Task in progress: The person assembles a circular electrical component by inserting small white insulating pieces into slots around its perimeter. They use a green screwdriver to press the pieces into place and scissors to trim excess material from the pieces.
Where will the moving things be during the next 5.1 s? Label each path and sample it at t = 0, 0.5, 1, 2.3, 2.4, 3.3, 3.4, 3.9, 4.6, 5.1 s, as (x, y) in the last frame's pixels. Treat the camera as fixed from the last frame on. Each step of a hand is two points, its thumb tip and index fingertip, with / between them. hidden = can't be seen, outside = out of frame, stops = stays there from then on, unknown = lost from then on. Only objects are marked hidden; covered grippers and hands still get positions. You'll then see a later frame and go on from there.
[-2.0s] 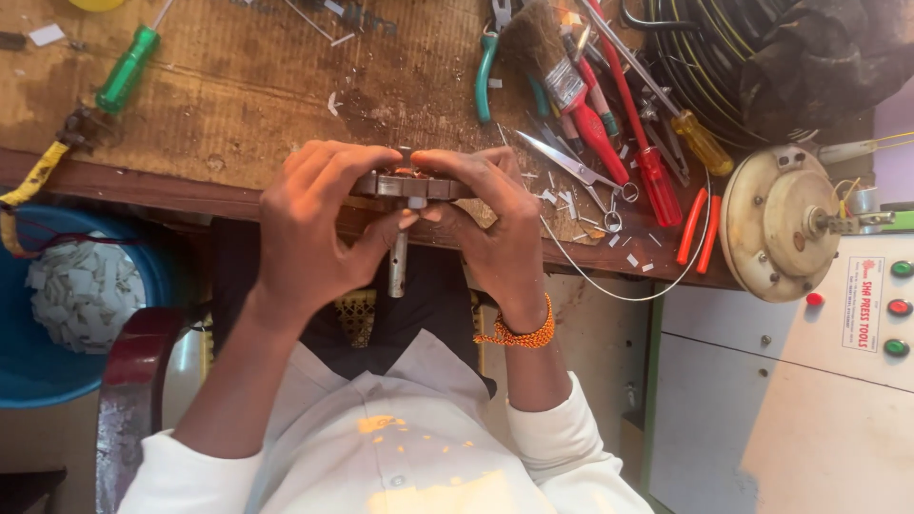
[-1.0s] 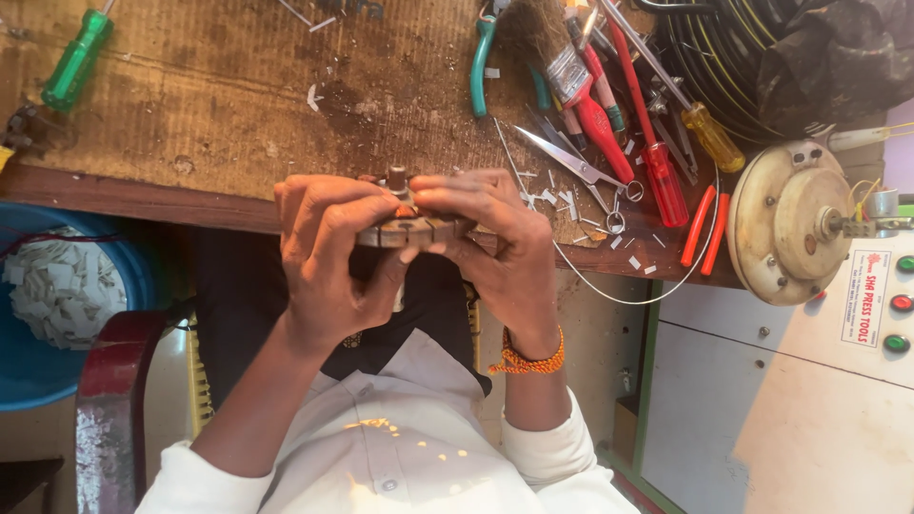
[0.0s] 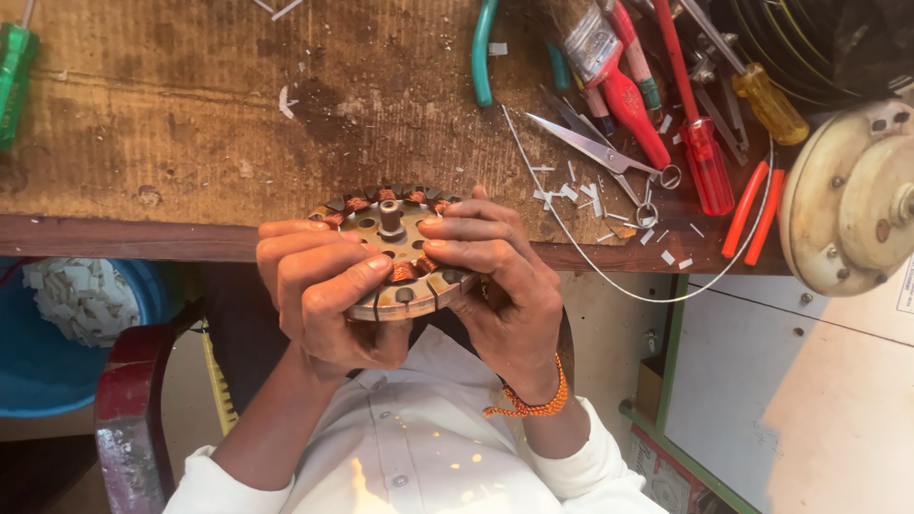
round motor stator with copper coils: (393, 250) (386, 251) (369, 204) (376, 184) (359, 174) (359, 180) (360, 179) stops
green-handled screwdriver: (14, 74) (14, 74) (14, 74) (14, 74) (14, 74) (672, 193) (636, 209) (544, 251) (512, 236) (512, 253)
left hand: (414, 280)/(382, 262) (400, 253)/(355, 242) (393, 233)/(358, 184) (416, 244)/(360, 195) (406, 233)/(344, 182) (405, 212)/(344, 199) (420, 225)/(350, 202) (413, 208)/(350, 192) (402, 227)/(388, 165) (404, 229)/(390, 167)
right hand: (420, 283)/(434, 244) (408, 269)/(425, 214) (434, 194)/(410, 161) (120, 139)/(24, 92) (23, 117)/outside (664, 213)/(790, 108) (618, 232)/(735, 135) (513, 247)/(578, 205) (465, 259)/(507, 200) (452, 249)/(495, 225)

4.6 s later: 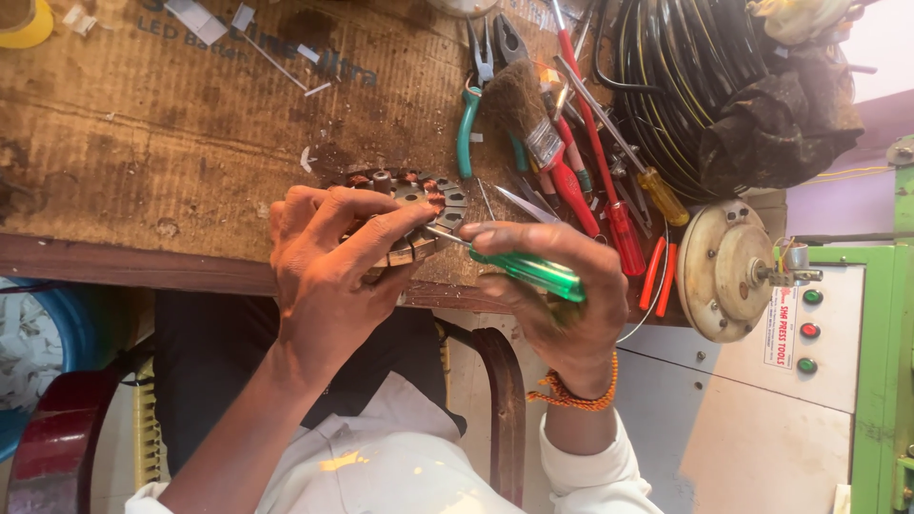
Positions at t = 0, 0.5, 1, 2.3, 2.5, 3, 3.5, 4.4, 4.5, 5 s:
round motor stator with copper coils: (400, 211) (404, 213) (402, 216) (371, 226) (380, 226) (374, 231) (389, 216) stops
green-handled screwdriver: (514, 264) (518, 277) (516, 269) (508, 255) (506, 239) (496, 247) (547, 307) (495, 298) (499, 283) (521, 256)
left hand: (420, 258)/(429, 205) (423, 259)/(430, 207) (418, 261)/(431, 209) (381, 273)/(403, 219) (375, 277)/(408, 221) (371, 274)/(411, 221) (381, 248)/(406, 212) (379, 246)/(414, 212) (383, 247)/(412, 215) (368, 249)/(383, 199)
right hand: (485, 278)/(537, 227) (477, 268)/(536, 240) (479, 261)/(547, 224) (480, 253)/(530, 224) (472, 240)/(525, 199) (455, 248)/(509, 209) (528, 311)/(553, 291) (467, 297)/(477, 275) (471, 285)/(480, 261) (513, 259)/(518, 240)

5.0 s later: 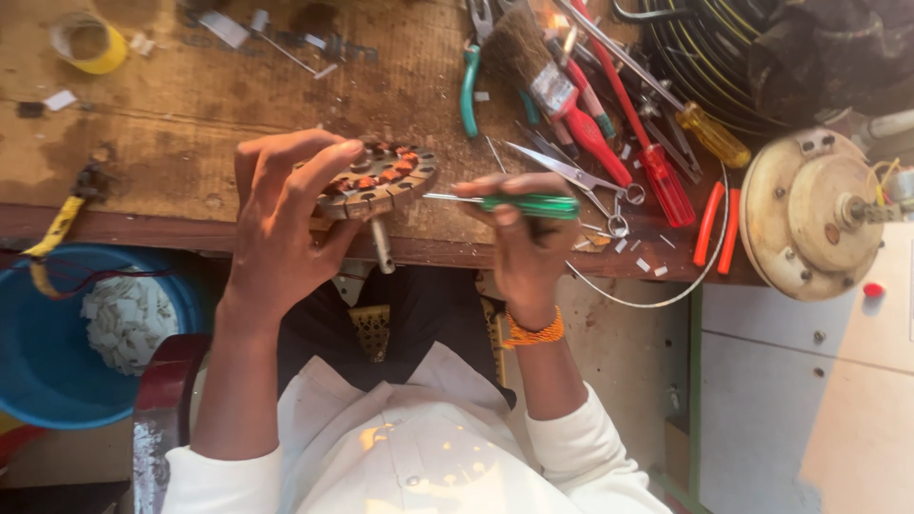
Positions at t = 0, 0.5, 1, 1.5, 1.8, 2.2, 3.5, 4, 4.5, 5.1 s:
round motor stator with copper coils: (371, 177) (357, 162) (371, 172) (374, 170) (377, 169) (375, 168) (367, 165) (365, 179) (369, 190) (365, 166)
green-handled screwdriver: (514, 204) (562, 209) (514, 220) (492, 210) (496, 231) (485, 230) (446, 88) stops
white rectangular insulating paper: (224, 29) (224, 29) (224, 29) (224, 29) (224, 29) (224, 29) (224, 29) (224, 29) (224, 29) (190, 63)
left hand: (362, 210)/(350, 152) (347, 189)/(347, 154) (370, 195)/(405, 150) (364, 198)/(403, 138) (386, 189)/(407, 146) (385, 189)/(407, 142) (365, 205)/(355, 163) (356, 210)/(357, 163) (376, 221)/(374, 169) (158, 74)/(182, 6)
right hand: (503, 206)/(508, 188) (546, 220)/(555, 198) (483, 221)/(501, 208) (458, 215)/(471, 193) (460, 222)/(473, 208) (446, 220)/(461, 208) (426, 168)/(422, 108) (396, 201)/(363, 130) (398, 211)/(374, 138) (453, 181)/(447, 138)

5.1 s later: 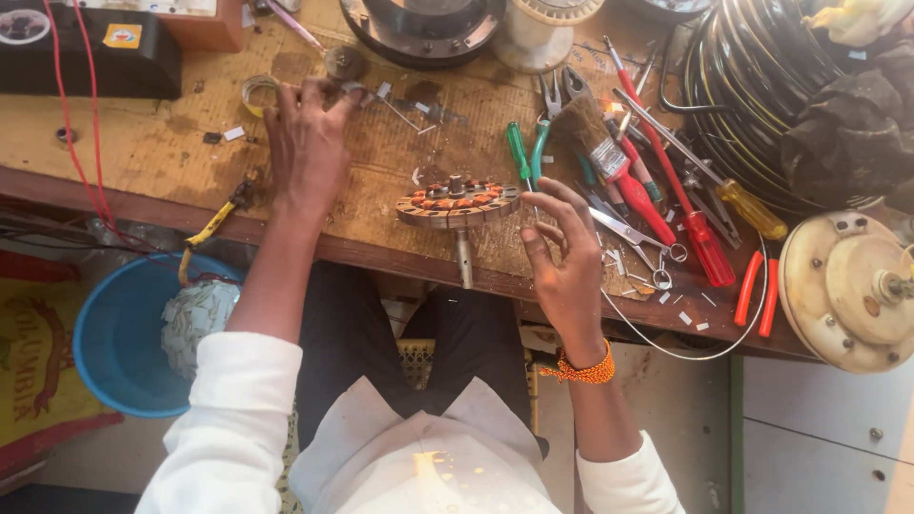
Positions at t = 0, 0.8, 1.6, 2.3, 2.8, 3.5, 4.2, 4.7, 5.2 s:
steel scissors: (630, 234) (630, 234) (630, 234) (652, 254) (651, 250) (644, 256) (637, 257) (654, 245) (629, 381)
small white insulating piece: hidden hidden hidden hidden hidden (236, 299) (295, 308) (341, 336) (567, 345)
white rectangular insulating paper: (343, 130) (306, 153) hidden hidden hidden (321, 163) stops
left hand: (320, 134)/(350, 93) (268, 166)/(291, 145) unknown
right hand: (525, 231)/(526, 197) (549, 237)/(540, 228) (730, 313)/(719, 307) (680, 301)/(690, 259) (685, 296)/(684, 254) (693, 293)/(679, 251) (700, 293)/(679, 247) (702, 284)/(707, 262) (598, 452)/(588, 395)

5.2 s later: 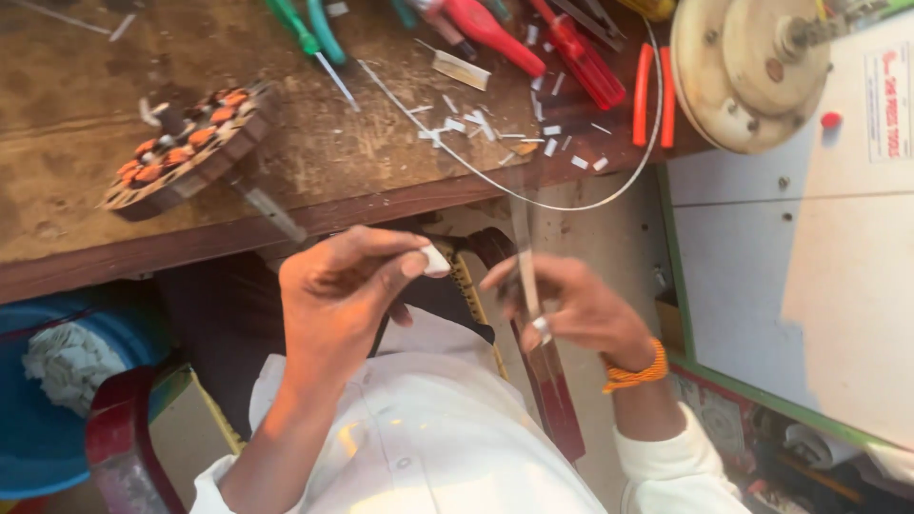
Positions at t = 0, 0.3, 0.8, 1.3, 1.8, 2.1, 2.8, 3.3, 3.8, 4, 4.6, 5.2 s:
steel scissors: (526, 257) (458, 289) (449, 270) (449, 269) (447, 259) (446, 260) (443, 265) (598, 207) (540, 226) (534, 231) (538, 231) (424, 282)
small white insulating piece: (434, 261) (425, 232) (419, 230) (418, 230) (420, 229) (416, 229) (410, 233) (395, 236) (438, 277) (438, 278) (417, 256) (394, 232)
left hand: (415, 258)/(417, 241) (416, 224)/(417, 217) (407, 222)/(409, 216) (408, 219)/(408, 210) (410, 218)/(411, 212) (407, 216)/(409, 213) (398, 220)/(402, 219) (394, 236)/(406, 208) (436, 287)/(424, 225) (440, 288)/(422, 244) (429, 281)/(427, 255) (381, 224)/(380, 215)
right hand: (517, 346)/(494, 285) (489, 399)/(448, 343) (477, 387)/(444, 333) (484, 396)/(439, 330) (482, 386)/(443, 325) (474, 361)/(447, 326) (476, 352)/(450, 328) (538, 301)/(495, 242) (456, 281)/(464, 254) (454, 286)/(463, 257) (438, 274)/(453, 251) (456, 400)/(407, 330)

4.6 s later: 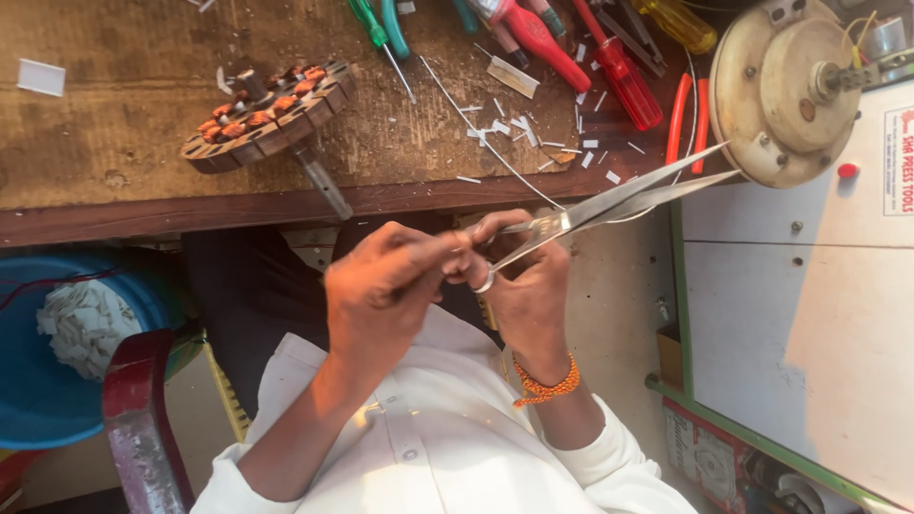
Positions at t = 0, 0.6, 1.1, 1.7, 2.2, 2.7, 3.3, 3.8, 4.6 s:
steel scissors: (564, 221) (448, 261) (451, 256) (443, 253) (466, 264) (603, 207) (472, 268) (450, 273) (447, 279)
small white insulating piece: (442, 233) (423, 206) (420, 207) (409, 206) (404, 206) (466, 230) (416, 215) (409, 215) (406, 215)
left hand: (452, 258)/(453, 231) (411, 196)/(412, 188) (408, 196)/(409, 191) (396, 188)/(399, 183) (389, 184)/(392, 180) (458, 234)/(448, 225) (404, 211)/(404, 203) (399, 209)/(400, 206) (394, 206)/(396, 204)
right hand: (459, 255)/(476, 235) (465, 380)/(419, 310) (469, 371)/(433, 311) (459, 361)/(442, 322) (466, 344)/(461, 322) (480, 232)/(500, 201) (479, 362)/(445, 304) (476, 384)/(463, 344) (475, 381)/(469, 355)

